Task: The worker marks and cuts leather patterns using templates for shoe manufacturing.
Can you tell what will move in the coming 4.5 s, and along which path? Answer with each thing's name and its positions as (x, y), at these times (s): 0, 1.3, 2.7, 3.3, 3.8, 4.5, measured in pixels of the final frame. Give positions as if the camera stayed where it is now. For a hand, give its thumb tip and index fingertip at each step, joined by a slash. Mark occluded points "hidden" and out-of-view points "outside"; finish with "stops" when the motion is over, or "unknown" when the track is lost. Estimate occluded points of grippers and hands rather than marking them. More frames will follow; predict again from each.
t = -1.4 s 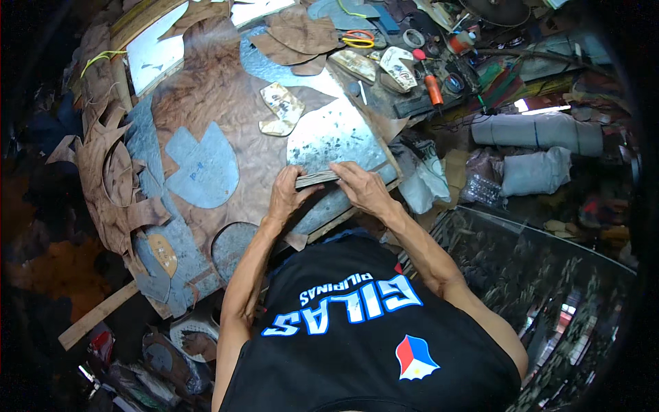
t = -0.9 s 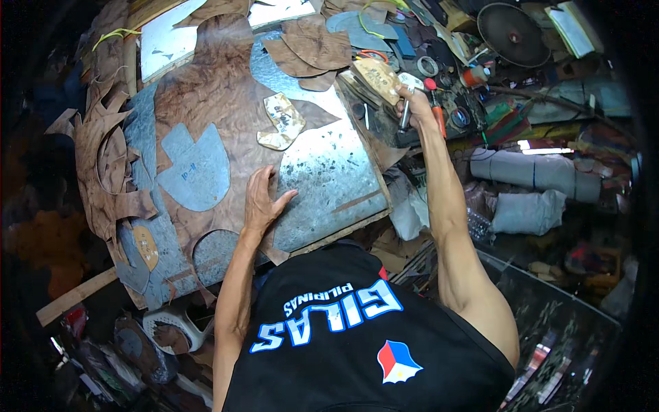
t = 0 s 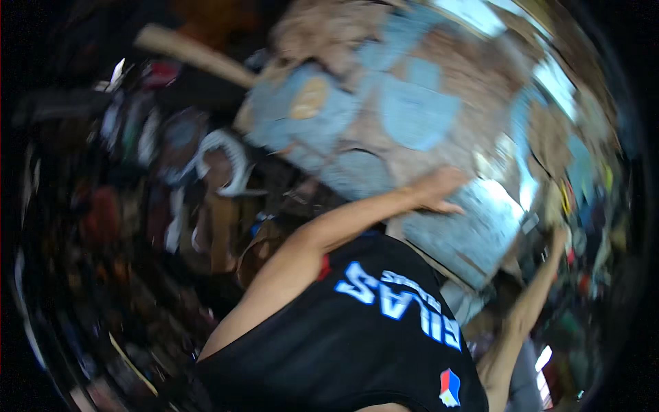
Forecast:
metal-handled cutting knife: hidden (443, 217) (465, 253) hidden hidden hidden
small grey curved template: (314, 129) (273, 137) (448, 214) (427, 198) (471, 232) (475, 225)
large brown leather hide: (468, 113) (468, 113) (468, 113) (468, 113) (454, 122) (460, 90)
left hand: (460, 215)/(469, 185) (254, 146)/(243, 135) (380, 199)/(382, 194) (378, 180)/(382, 160) (363, 145)/(359, 125) (404, 160)/(402, 131)
right hand: (547, 224)/(549, 227) (429, 201)/(434, 196) (457, 233)/(458, 226) (448, 196)/(444, 185) (487, 225)/(486, 219) (438, 140)/(451, 128)

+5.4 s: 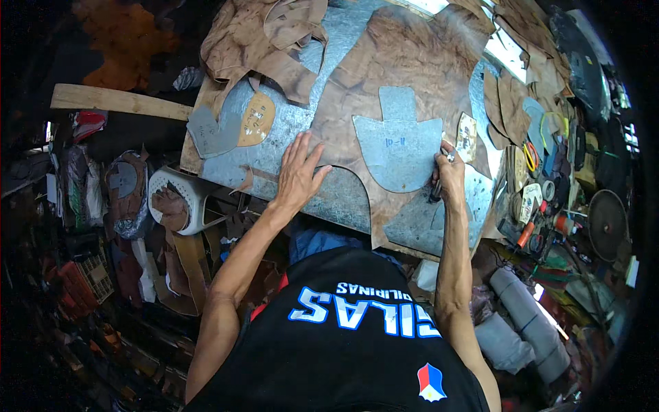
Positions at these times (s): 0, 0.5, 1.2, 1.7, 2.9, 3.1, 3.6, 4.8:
metal-handled cutting knife: (437, 185) (476, 210) (424, 197) hidden hidden hidden hidden (457, 290)
large blue shoe-upper template: (398, 145) (450, 160) (378, 156) (377, 151) (378, 149) (378, 151) (380, 150) (505, 254)
large brown leather hide: (396, 88) (387, 111) (410, 95) (410, 95) (410, 95) (410, 95) (410, 95) (411, 126)
left hand: (329, 168)/(322, 145) (320, 170)/(322, 158) (328, 188)/(325, 165) (333, 167)/(328, 138) (341, 165)/(338, 138) (335, 165)/(333, 138) (337, 165)/(335, 138) (432, 230)/(443, 201)
right hand: (439, 155)/(438, 142) (483, 179)/(484, 167) (423, 163)/(423, 151) (400, 208)/(408, 188) (397, 199)/(410, 181) (395, 199)/(411, 182) (398, 197)/(407, 187) (481, 282)/(483, 275)

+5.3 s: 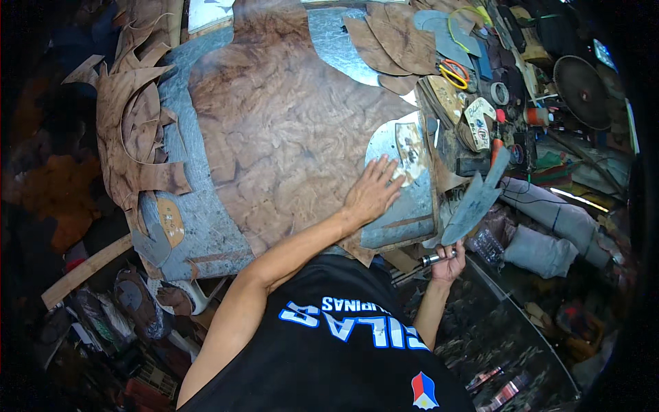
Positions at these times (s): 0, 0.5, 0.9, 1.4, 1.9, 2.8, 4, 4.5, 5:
metal-handled cutting knife: (430, 260) (415, 257) (412, 246) (413, 246) (410, 244) (417, 212) hidden (226, 108) (321, 96)
large blue shoe-upper template: (475, 203) (461, 203) (457, 184) (449, 176) (441, 173) (437, 108) (299, 196) (261, 174) (269, 140)
large brown leather hide: (283, 134) (296, 120) (297, 137) (256, 144) (261, 152) (251, 160) (188, 207) (163, 203) (163, 203)
worn cream L-shaped template: (409, 152) (410, 169) stops
left hand: (399, 194)/(403, 175) (254, 192)/(232, 169) (233, 219)/(215, 206) (222, 223)/(211, 211) (216, 227)/(206, 215) (234, 248)/(212, 225) (248, 277)/(232, 250) (235, 280)/(216, 260) (237, 233)/(217, 213)
right hand: (459, 242)/(461, 235) (436, 239)/(442, 227) (431, 227)/(437, 223) (429, 224)/(434, 220) (424, 223)/(432, 218) (427, 181)/(428, 163) (298, 137)/(290, 131) (237, 124)/(233, 121) (280, 85)/(277, 79)

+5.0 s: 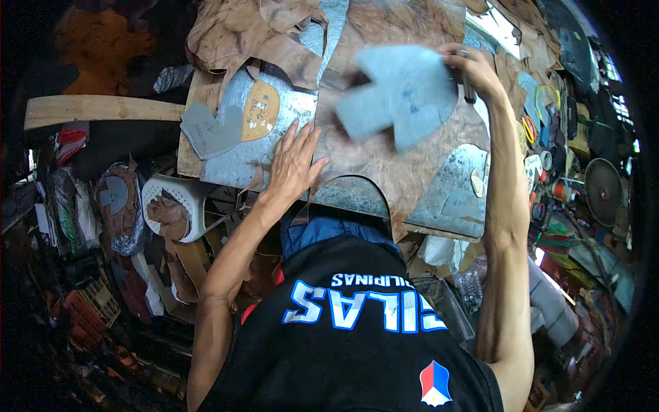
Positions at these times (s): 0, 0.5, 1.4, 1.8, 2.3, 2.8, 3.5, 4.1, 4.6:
metal-handled cutting knife: (468, 88) (415, 188) (427, 214) (402, 186) (404, 185) (403, 182) (384, 213) (330, 116) (328, 115)
large blue shoe-upper template: (404, 93) (381, 119) (404, 149) (369, 128) (367, 126) (362, 128) (366, 128) (390, 129) (387, 129)
left hand: (324, 160)/(315, 129) (332, 151)/(313, 107) (346, 151)/(333, 119) (334, 146)/(322, 112) (333, 145)/(321, 109) (325, 148)/(315, 113) (331, 148)/(328, 125) (394, 135)/(364, 106) (392, 136)/(370, 107)
right hand: (445, 60)/(439, 53) (417, 156)/(420, 154) (429, 185)/(439, 170) (400, 167)/(413, 147) (399, 174)/(407, 154) (396, 179)/(402, 158) (388, 221)/(387, 201) (328, 121)/(326, 108) (327, 121)/(328, 111)

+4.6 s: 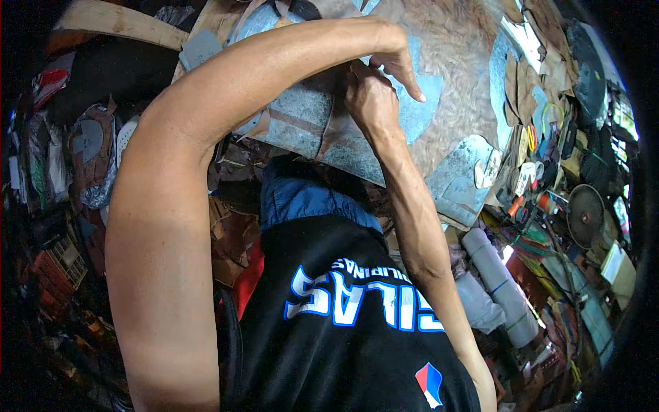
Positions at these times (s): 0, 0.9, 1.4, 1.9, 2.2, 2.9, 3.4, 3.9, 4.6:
metal-handled cutting knife: (352, 72) (360, 124) (376, 148) (381, 149) (390, 150) (412, 148) (421, 145) (422, 126) (365, 57)
large blue shoe-upper template: (412, 101) (405, 94) (399, 93) (402, 93) (405, 93) (400, 94) (398, 95) (397, 94) (396, 103)
left hand: (421, 110)/(394, 75) (364, 102)/(376, 74) (360, 92)/(372, 70) (371, 129)/(384, 68) (371, 131)/(380, 69) (368, 127)/(376, 69) (366, 128)/(377, 71) (368, 128)/(370, 75) (374, 130)/(364, 75)
right hand: (351, 78)/(352, 68) (367, 127)/(365, 113) (383, 155)/(378, 139) (392, 157)/(385, 142) (400, 159)/(391, 145) (420, 151)/(410, 141) (430, 145)/(418, 137) (438, 132)/(427, 128) (375, 61)/(365, 50)

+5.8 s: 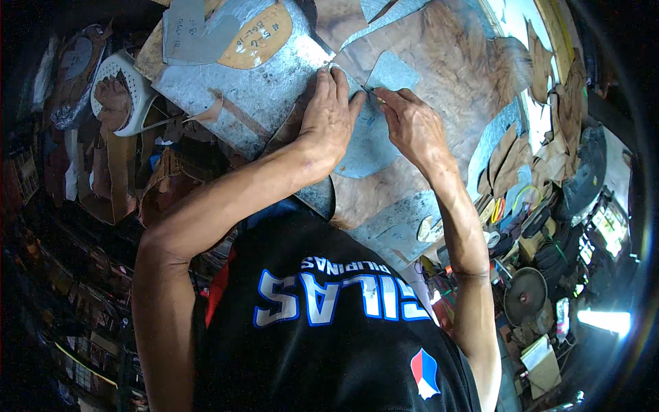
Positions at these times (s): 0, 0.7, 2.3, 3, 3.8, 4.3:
metal-handled cutting knife: (377, 98) (375, 70) (397, 50) (400, 60) (407, 69) (419, 83)
left hand: (331, 142)/(358, 87) (338, 115)/(357, 90) (330, 143)/(354, 92) (335, 129)/(355, 91) (323, 154)/(366, 100) unknown
right hand: (387, 106)/(379, 92) (397, 61)/(376, 60) (412, 54)/(396, 50) (407, 65)/(398, 54) (414, 74)/(404, 61) (429, 91)/(417, 75)

